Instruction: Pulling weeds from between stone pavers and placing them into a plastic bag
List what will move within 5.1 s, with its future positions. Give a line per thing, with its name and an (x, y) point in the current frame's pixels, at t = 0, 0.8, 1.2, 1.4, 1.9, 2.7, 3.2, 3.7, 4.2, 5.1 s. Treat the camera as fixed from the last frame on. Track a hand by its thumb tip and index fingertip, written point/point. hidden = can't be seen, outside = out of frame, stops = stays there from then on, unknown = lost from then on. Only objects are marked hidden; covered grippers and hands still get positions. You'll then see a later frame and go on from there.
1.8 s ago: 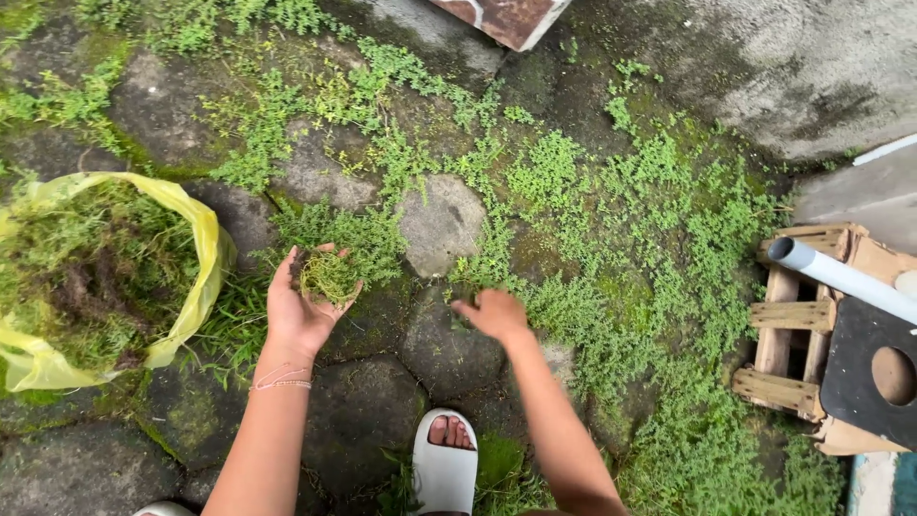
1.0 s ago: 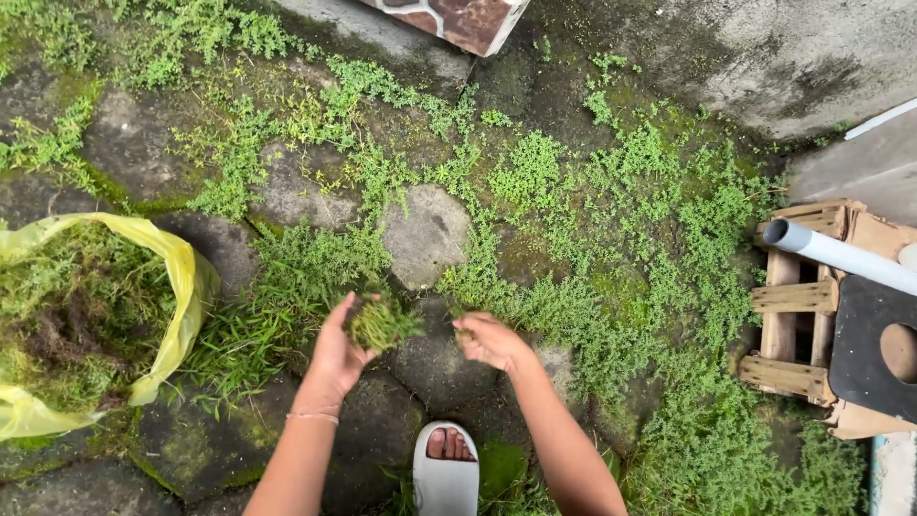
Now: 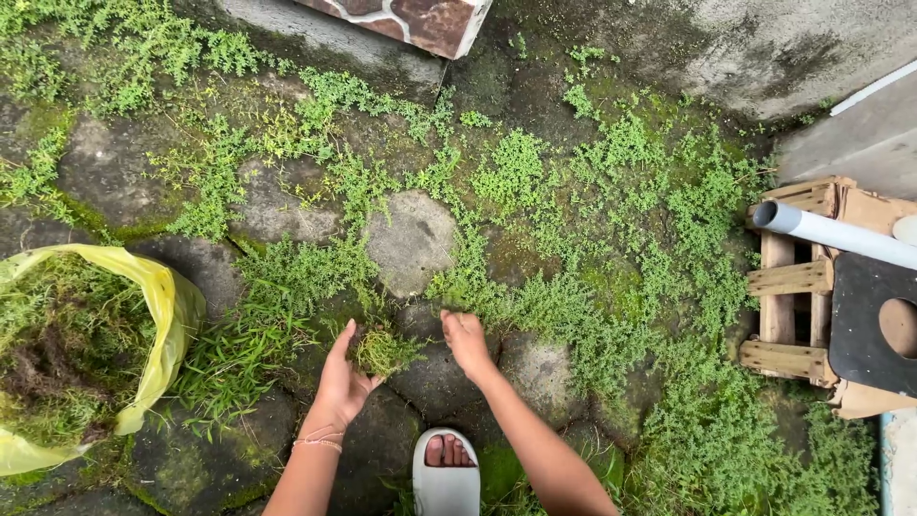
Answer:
clump of leafy green weeds: (383, 351) (336, 330) (289, 337) (279, 341) (287, 332) (301, 332) (300, 335) (298, 335) (289, 339) (310, 343)
left hand: (354, 318)/(354, 332) (316, 315)/(320, 311) (257, 324)/(267, 319) (251, 326)/(262, 323) (258, 319)/(268, 314) (277, 316)/(283, 310) (269, 319)/(288, 320) (267, 319)/(284, 324) (258, 321)/(277, 323) (272, 327)/(280, 327)
right hand: (446, 312)/(444, 333) (373, 305)/(387, 268) (348, 290)/(337, 240) (358, 284)/(338, 269) (368, 274)/(363, 261) (372, 285)/(362, 278) (379, 282)/(362, 271) (371, 282)/(364, 278) (376, 252)/(370, 252) (319, 304)/(310, 242)

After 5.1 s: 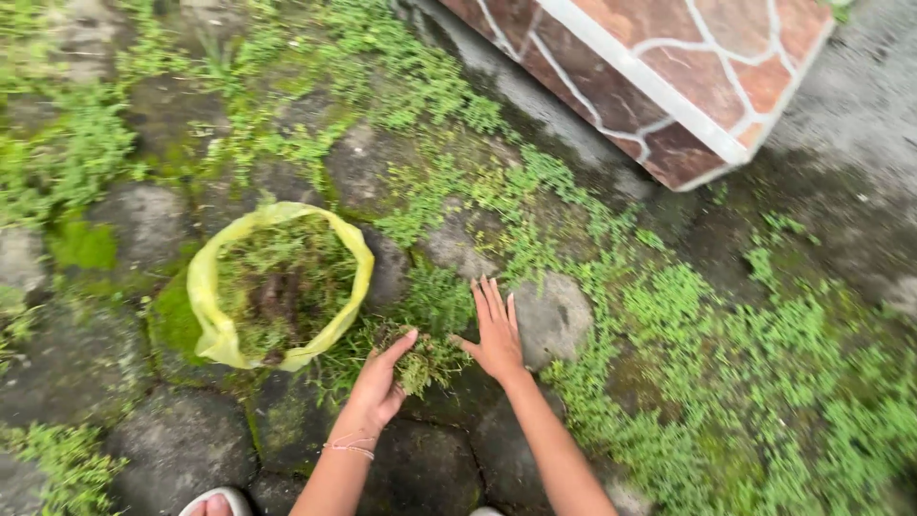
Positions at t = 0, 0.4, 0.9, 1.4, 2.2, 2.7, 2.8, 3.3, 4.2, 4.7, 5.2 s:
clump of leafy green weeds: (428, 364) (411, 365) (405, 369) (396, 369) (403, 364) (397, 365) (398, 366) (395, 365) (401, 361) stops
left hand: (411, 336)/(410, 337) (401, 341)/(362, 356) (394, 342)/(389, 339) (387, 344)/(380, 344) (391, 335)/(381, 350) (388, 341)/(379, 346) (388, 340)/(378, 345) (383, 341)/(373, 348) (392, 337)/(382, 341) stops
right hand: (451, 335)/(471, 280) (438, 320)/(433, 300) (450, 303)/(445, 294) (459, 296)/(463, 287) (434, 324)/(450, 284) (449, 315)/(443, 301) (453, 307)/(447, 296) (483, 298)/(486, 291) (457, 323)/(454, 308) (508, 298)/(512, 295) (475, 312)/(499, 290)

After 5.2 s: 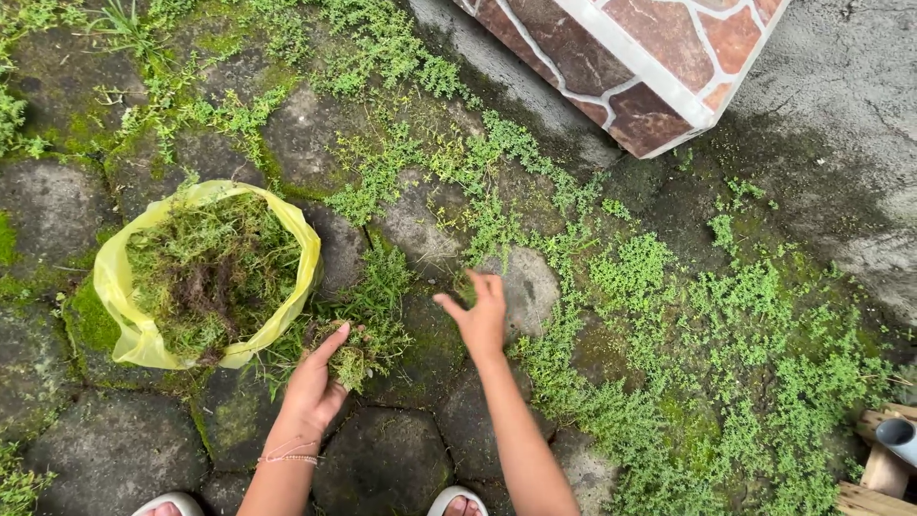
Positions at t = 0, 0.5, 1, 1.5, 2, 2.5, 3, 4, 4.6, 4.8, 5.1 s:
clump of leafy green weeds: (365, 351) (371, 352) (373, 352) (403, 346) (190, 253) hidden hidden hidden hidden hidden hidden
left hand: (353, 328)/(347, 329) (358, 328)/(353, 327) (359, 328)/(348, 337) (407, 315)/(418, 315) (236, 251)/(211, 238) (279, 268)/(234, 232) (289, 281)/(215, 215) (366, 314)/(369, 302) (280, 277)/(285, 243) (285, 260)/(282, 231) (289, 259)/(285, 234)
right hand: (441, 294)/(466, 270) (463, 298)/(465, 289) (492, 295)/(493, 292) (395, 366)/(402, 319) (478, 318)/(464, 304) (442, 345)/(434, 337) (396, 336)/(415, 269) (384, 315)/(367, 297) (392, 330)/(383, 320) (388, 339)/(380, 331) (422, 304)/(421, 289)

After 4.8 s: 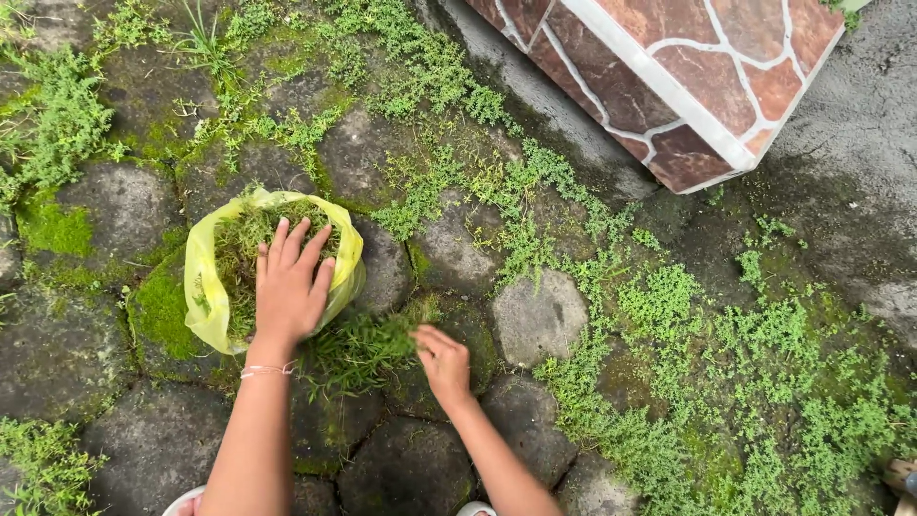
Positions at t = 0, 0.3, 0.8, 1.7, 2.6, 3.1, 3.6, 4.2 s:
right hand: (417, 342)/(410, 334) (453, 310)/(453, 296) (418, 310)/(434, 314) (388, 312)/(405, 339) (424, 295)/(434, 295) (417, 299)/(428, 282) (428, 288)/(429, 284) (411, 276)/(409, 255)

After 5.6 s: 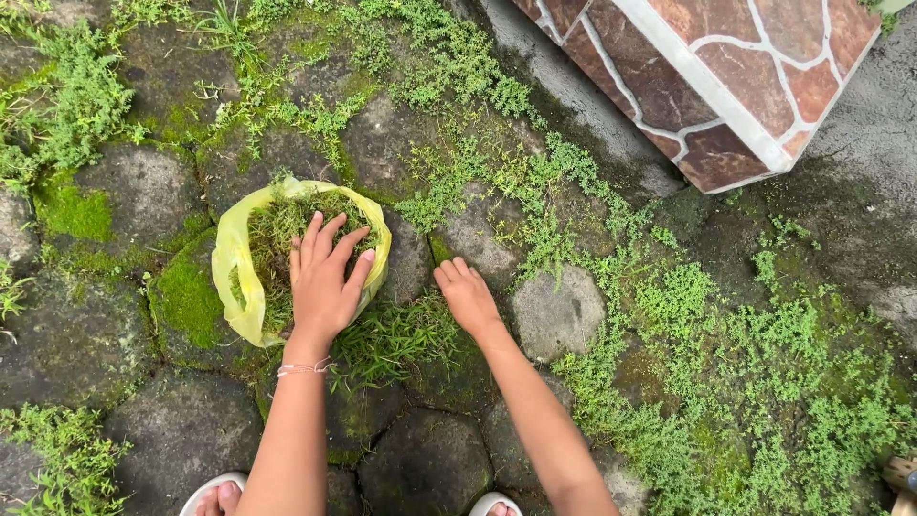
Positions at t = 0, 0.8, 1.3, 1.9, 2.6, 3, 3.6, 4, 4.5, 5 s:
tuft of grass with roots: (397, 340) (397, 340) (397, 340) (397, 340) (397, 340) (358, 352) (414, 359) (408, 358) (404, 358) (388, 371)
left hand: (373, 251)/(369, 233) (371, 250)/(369, 233) (371, 250)/(369, 233) (371, 253)/(368, 234) (345, 250)/(348, 218) (420, 341)/(402, 349) (421, 328)/(402, 356) (420, 328)/(421, 335) (403, 340)/(402, 353) (396, 354)/(393, 362)
right hand: (449, 288)/(439, 276) (427, 300)/(444, 282) (440, 295)/(444, 289) (444, 346)/(452, 333) (420, 353)/(408, 341) (420, 357)/(416, 343) (425, 351)/(428, 348) (412, 361)/(412, 358) (438, 359)/(429, 354) (404, 359)/(393, 317)

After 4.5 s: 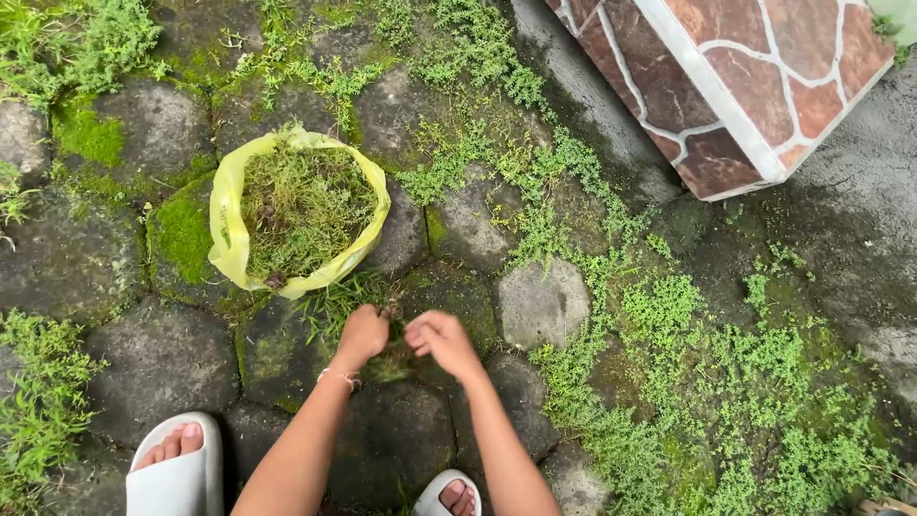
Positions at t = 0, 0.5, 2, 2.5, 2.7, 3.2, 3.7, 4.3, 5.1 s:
tuft of grass with roots: (388, 330) (369, 336) (381, 312) (387, 309) (384, 316) (384, 329) (393, 334) (429, 384) (439, 364)
left hand: (390, 313)/(387, 327) (379, 321)/(376, 331) (355, 318)/(364, 283) (363, 314)/(349, 313) (363, 317)/(352, 323) (378, 332)/(373, 333) (386, 340)/(383, 324) (428, 387)/(420, 377) (387, 314)/(375, 306)
right hand: (419, 331)/(412, 325) (386, 327)/(382, 284) (406, 341)/(418, 313) (403, 346)/(417, 308) (379, 355)/(399, 288) (376, 330)/(362, 305) (401, 337)/(381, 317) (437, 381)/(417, 375) (477, 385)/(483, 355)

